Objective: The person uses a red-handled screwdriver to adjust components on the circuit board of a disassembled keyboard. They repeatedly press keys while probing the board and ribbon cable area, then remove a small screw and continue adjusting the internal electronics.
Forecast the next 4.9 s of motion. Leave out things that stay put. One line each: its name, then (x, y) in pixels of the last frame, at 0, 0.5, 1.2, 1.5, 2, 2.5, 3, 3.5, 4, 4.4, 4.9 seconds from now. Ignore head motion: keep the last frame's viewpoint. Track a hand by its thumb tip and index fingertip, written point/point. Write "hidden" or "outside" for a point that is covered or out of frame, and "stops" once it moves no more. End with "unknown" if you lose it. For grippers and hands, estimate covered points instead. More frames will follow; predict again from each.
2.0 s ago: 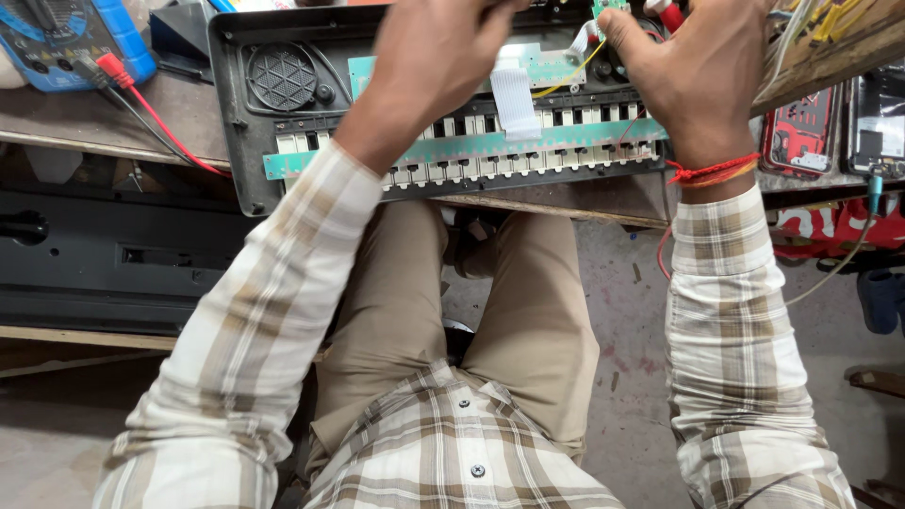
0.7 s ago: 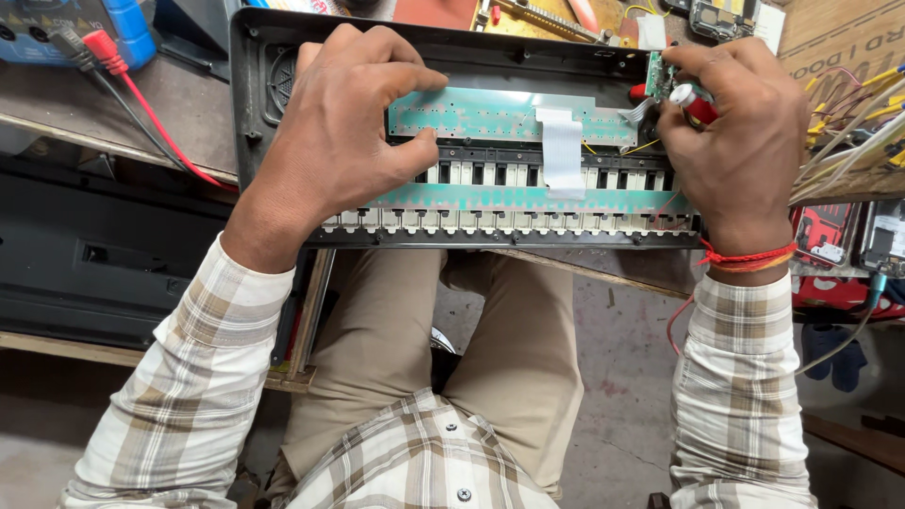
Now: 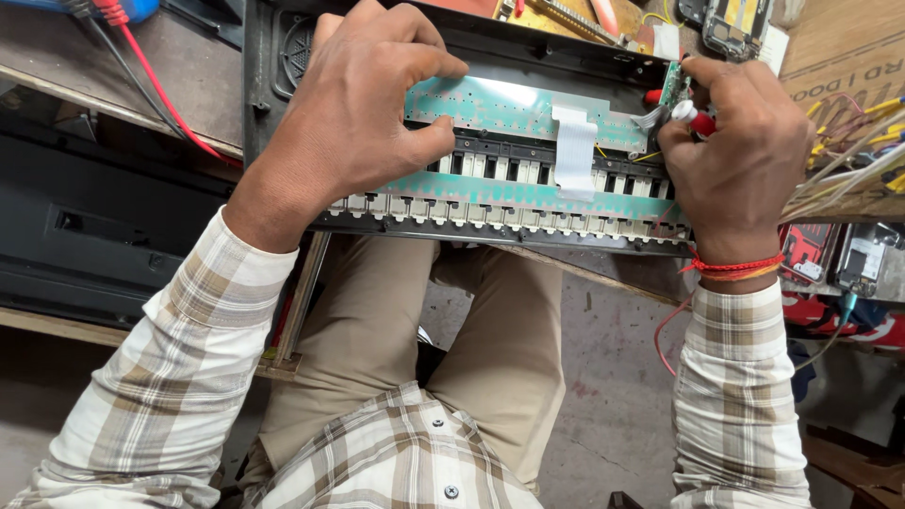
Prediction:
red-handled screwdriver: (699, 122) (669, 122) (698, 126) (696, 124) (696, 120) (693, 109) (687, 101) (696, 108) (693, 90) (705, 90) (714, 89)
small green circuit board: (672, 88) (641, 96) (657, 91) (655, 89) (655, 88) (654, 82) (650, 80) (656, 82) (647, 76) stops
wide teal button circuit board: (520, 113) (520, 112) (522, 112) (520, 111) (521, 113) (522, 111) (521, 112) (521, 112) (520, 111) (490, 105) (490, 105)
left hand: (437, 119)/(448, 75) (438, 117)/(447, 76) (441, 118)/(450, 74) (443, 117)/(453, 70) (443, 120)/(451, 71) (442, 120)/(449, 73) (441, 119)/(450, 72) (442, 119)/(451, 73) (435, 118)/(447, 72) (491, 113)/(495, 61) (628, 98)/(637, 52)
right hand: (697, 120)/(693, 76) (675, 119)/(655, 80) (671, 113)/(678, 68) (672, 116)/(676, 75) (654, 113)/(680, 70) (648, 102)/(680, 53) (638, 101)/(667, 59) (653, 107)/(678, 58) (649, 91)/(675, 59) (638, 94)/(705, 28) (644, 83)/(714, 33)

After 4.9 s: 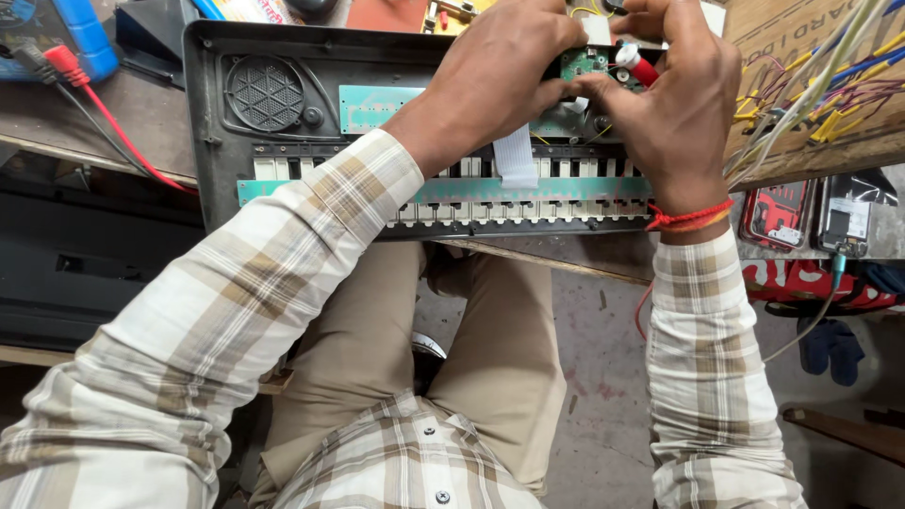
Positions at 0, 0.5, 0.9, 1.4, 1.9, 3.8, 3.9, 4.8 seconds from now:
red-handled screwdriver: (642, 68) (758, 281) (642, 144) (623, 152) (629, 154) (678, 263) (672, 263) (607, 180)
left hand: (574, 88)/(574, 44) (567, 83)/(574, 38) (561, 86)/(568, 43) (556, 89)/(567, 40) (554, 89)/(567, 42) (537, 44)/(536, 15) (537, 44)/(536, 15) (343, 135)/(337, 58)
right hand: (578, 71)/(629, 15) (861, 287)/(778, 201) (630, 145)/(645, 132) (613, 139)/(625, 138) (622, 144)/(631, 137) (657, 258)/(664, 245) (652, 260)/(660, 248) (570, 186)/(583, 182)

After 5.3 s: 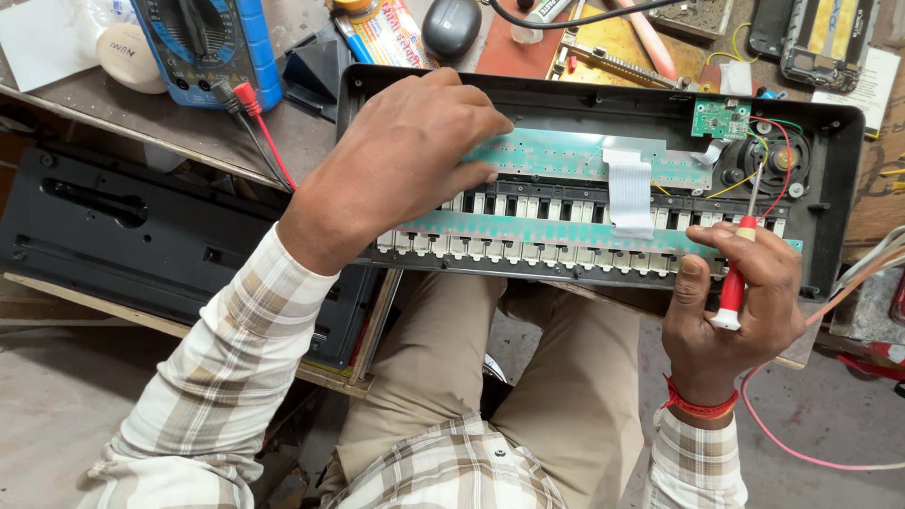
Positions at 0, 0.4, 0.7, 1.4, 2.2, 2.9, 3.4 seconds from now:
red-handled screwdriver: (744, 240) (742, 244) (740, 245) (737, 246) (751, 211) (745, 183) (751, 183)
wide teal button circuit board: (583, 158) (580, 157) (570, 152) (566, 150) (569, 148) stops
left hand: (489, 174)/(501, 127) (485, 166)/(498, 135) (484, 162)/(494, 137) (481, 161)/(489, 134) stops
right hand: (686, 247)/(714, 244) (686, 242)/(711, 244) (684, 245)/(708, 244) (684, 243)/(711, 240) (726, 222)/(729, 220) (710, 196)/(714, 199) (724, 202)/(725, 199)

